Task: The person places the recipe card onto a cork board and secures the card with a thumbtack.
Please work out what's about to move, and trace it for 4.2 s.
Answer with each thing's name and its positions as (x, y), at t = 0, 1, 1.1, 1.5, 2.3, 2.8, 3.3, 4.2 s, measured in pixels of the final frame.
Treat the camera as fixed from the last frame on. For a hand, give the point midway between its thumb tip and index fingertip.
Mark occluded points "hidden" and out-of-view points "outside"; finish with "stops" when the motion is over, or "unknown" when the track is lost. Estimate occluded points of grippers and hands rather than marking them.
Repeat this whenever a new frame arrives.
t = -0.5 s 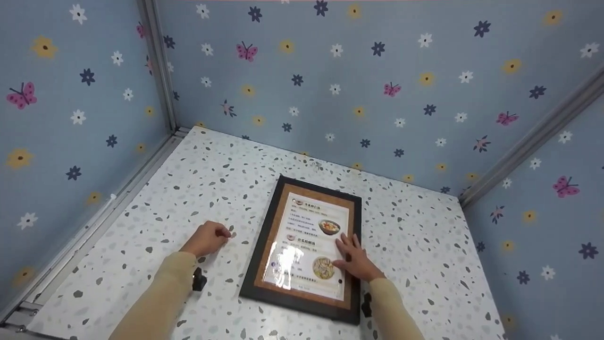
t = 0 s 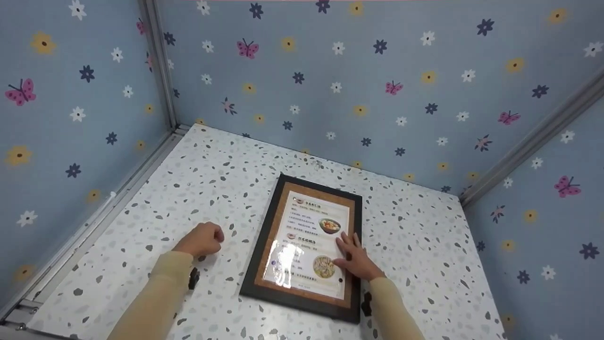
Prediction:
small thumbtack: (237, 230) (249, 222) (257, 221) (286, 213) (332, 203) hidden hidden hidden
left hand: (213, 239) (243, 222) (250, 220) (280, 209) (326, 202) (333, 205) (332, 202) unknown

